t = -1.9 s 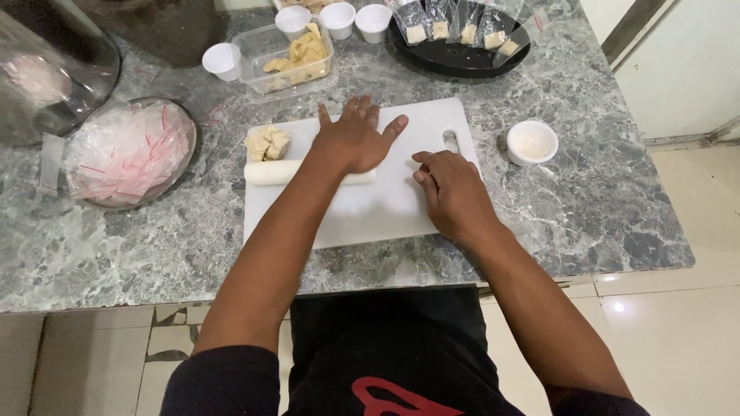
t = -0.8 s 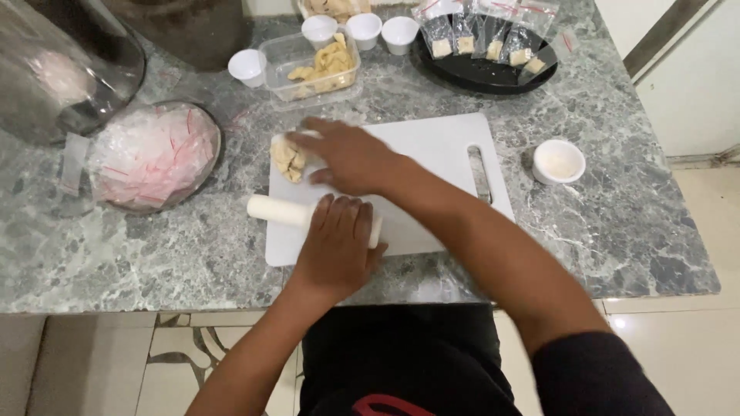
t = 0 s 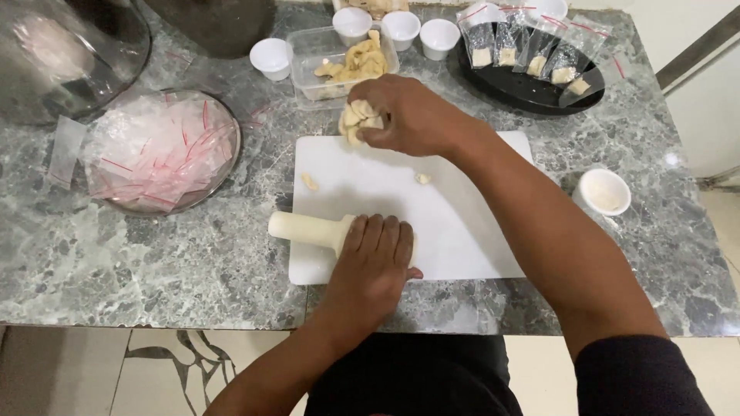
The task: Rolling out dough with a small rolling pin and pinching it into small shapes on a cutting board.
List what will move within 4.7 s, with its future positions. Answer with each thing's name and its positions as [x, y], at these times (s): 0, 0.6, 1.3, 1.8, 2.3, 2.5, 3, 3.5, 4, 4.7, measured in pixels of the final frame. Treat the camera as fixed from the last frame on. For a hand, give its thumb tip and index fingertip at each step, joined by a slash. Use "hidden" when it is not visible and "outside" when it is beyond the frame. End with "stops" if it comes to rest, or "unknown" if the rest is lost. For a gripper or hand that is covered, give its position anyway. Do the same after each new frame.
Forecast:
small white rolling pin: [342, 237] [342, 238] [340, 235] [340, 232] [338, 230] [327, 221] [353, 214] [370, 190] [371, 191] [367, 187]
heap of pale dough pieces: [360, 120] [287, 193] [308, 40] [317, 72] stops
small flat piece of dough: [423, 178] [423, 178] [423, 178] [423, 178] [423, 178] [423, 178] [422, 198] [443, 170] [464, 142] [432, 165]
left hand: [424, 271]/[401, 228] [430, 267]/[405, 230] [423, 265]/[399, 223] [427, 260]/[399, 221] [423, 260]/[402, 219] [407, 243]/[383, 203] [430, 231]/[402, 199] [463, 185]/[433, 152] [453, 181]/[426, 147] [438, 197]/[414, 178]
right hand: [364, 136]/[353, 99] [297, 206]/[279, 189] [307, 63]/[295, 10] [323, 131]/[329, 142] [311, 58]/[288, 46] [385, 98]/[377, 74] [417, 205]/[411, 198] [468, 149]/[455, 140] [479, 150]/[462, 129] [440, 175]/[429, 160]

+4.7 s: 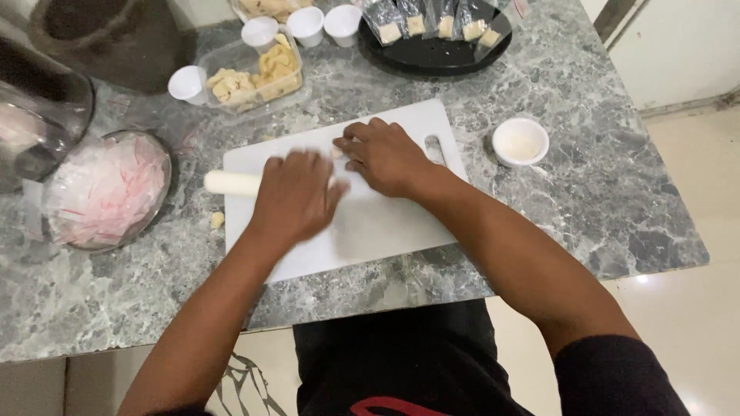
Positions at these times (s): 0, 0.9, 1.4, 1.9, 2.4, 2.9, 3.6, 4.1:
small white rolling pin: [274, 186] [269, 221] [281, 172] [285, 162] [277, 199] [270, 218] [281, 192] [282, 221]
small flat piece of dough: [338, 153] hidden hidden hidden [339, 152] [344, 205] stops
left hand: [343, 182]/[327, 168] [349, 201]/[330, 208] [363, 113]/[355, 88] [358, 91]/[348, 105] [316, 150]/[312, 174] [326, 222]/[305, 191] [339, 168]/[326, 174] [345, 219]/[325, 200]
right hand: [349, 161]/[342, 148] [370, 155]/[366, 140] [391, 147]/[373, 130] [394, 145]/[375, 132] [382, 155]/[373, 151] [348, 204]/[351, 205] [360, 194]/[358, 188] [371, 176]/[361, 158]

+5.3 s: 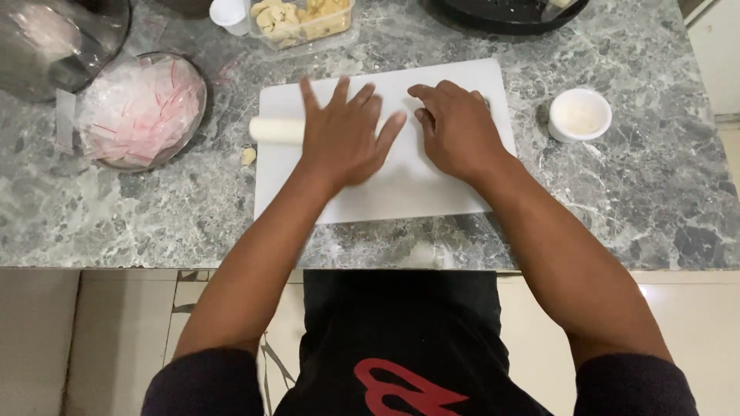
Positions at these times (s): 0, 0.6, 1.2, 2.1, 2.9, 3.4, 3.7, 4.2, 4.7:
small white rolling pin: [318, 133] [317, 132] [317, 131] [315, 160] [439, 145] [427, 135] [416, 99] [424, 120] [416, 140]
left hand: [403, 114]/[378, 103] [388, 137]/[374, 119] [367, 118]/[369, 129] [395, 178]/[370, 124] [361, 180]/[360, 150] [366, 189]/[364, 159] stops
right hand: [423, 112]/[411, 92] [239, 154]/[249, 164] [305, 80]/[306, 88] [436, 94]/[418, 87] [404, 179]/[389, 125] [359, 150]/[366, 106] [322, 86]/[337, 62] [345, 109]/[359, 83] [357, 162]/[361, 109]

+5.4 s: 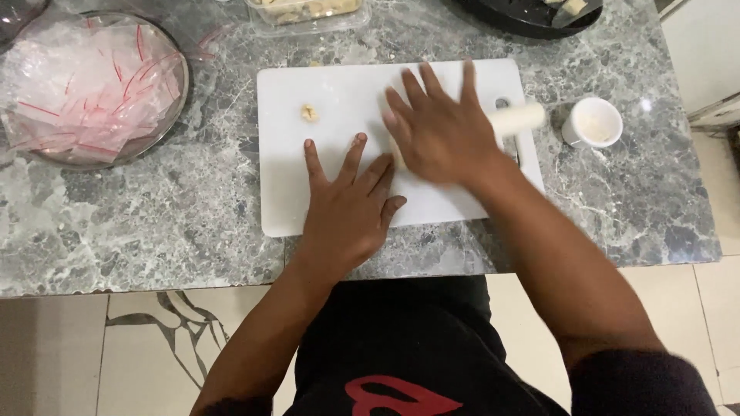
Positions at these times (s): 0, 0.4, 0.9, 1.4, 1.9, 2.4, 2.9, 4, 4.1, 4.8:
small white rolling pin: [468, 129] [473, 152] [465, 127] [454, 102] [469, 100] [492, 130] [460, 101] [458, 90] [461, 99] [464, 119]
left hand: [402, 196]/[394, 163] [387, 187]/[383, 175] [370, 194]/[371, 178] [368, 193]/[373, 174] [392, 174]/[401, 165] [379, 156]/[394, 159] [367, 158]/[390, 156] [360, 166]/[382, 165] stops
right hand: [383, 117]/[385, 86] [383, 159]/[393, 105] [365, 111]/[374, 80] [351, 41]/[351, 45] [405, 87]/[436, 114] [417, 144]/[414, 133] [367, 73]/[364, 53] [358, 49]/[360, 32] [361, 59]/[362, 39] [374, 100]/[379, 74]

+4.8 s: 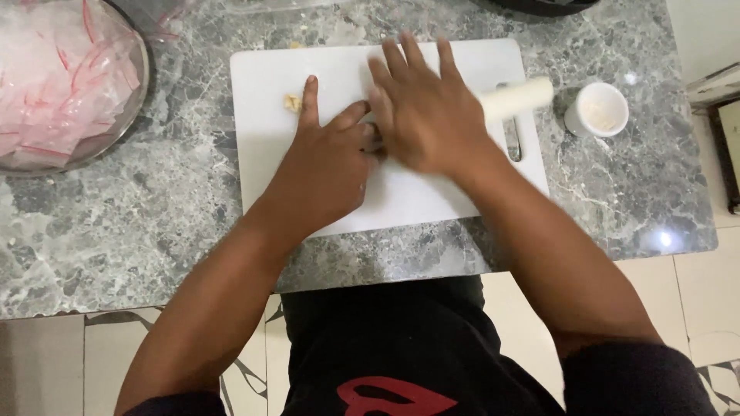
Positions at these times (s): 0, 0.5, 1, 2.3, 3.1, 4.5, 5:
small white rolling pin: [468, 111] [459, 90] [455, 86] [457, 98] [469, 141] [494, 74] [488, 31]
left hand: [357, 164]/[382, 163] [358, 161]/[371, 167] [360, 161]/[379, 159] [356, 160]/[383, 150] [341, 131]/[338, 152] [373, 167]/[392, 156] [387, 146]/[379, 126]
right hand: [369, 90]/[372, 59] [348, 53]/[348, 27] [345, 40]/[347, 15] [346, 62]/[351, 29] [376, 151]/[366, 111] [457, 98]/[464, 30] [421, 125]/[420, 104]

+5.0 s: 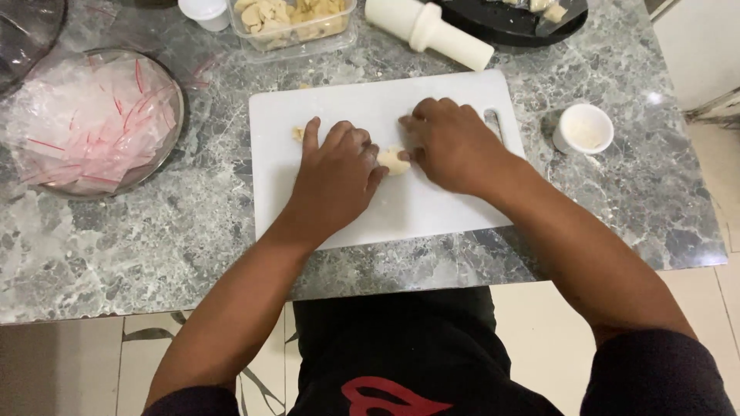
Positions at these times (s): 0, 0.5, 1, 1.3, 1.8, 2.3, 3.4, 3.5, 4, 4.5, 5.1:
left hand: [380, 171]/[374, 154] [390, 162]/[386, 158] [392, 161]/[389, 165] [392, 162]/[391, 162] [393, 157]/[386, 159] [390, 167]/[390, 162] [391, 166]/[390, 155] [396, 167]/[389, 165] [392, 150]/[396, 156] [397, 152]/[401, 152] [395, 148]/[399, 148]
right hand: [412, 152]/[412, 133] [405, 158]/[396, 149] [405, 158]/[393, 160] [413, 163]/[406, 162] [408, 158]/[402, 153] [408, 163]/[402, 161] [410, 162]/[407, 165] [405, 162]/[405, 162] [410, 145]/[399, 138] [410, 145]/[405, 135] [414, 142]/[400, 143]

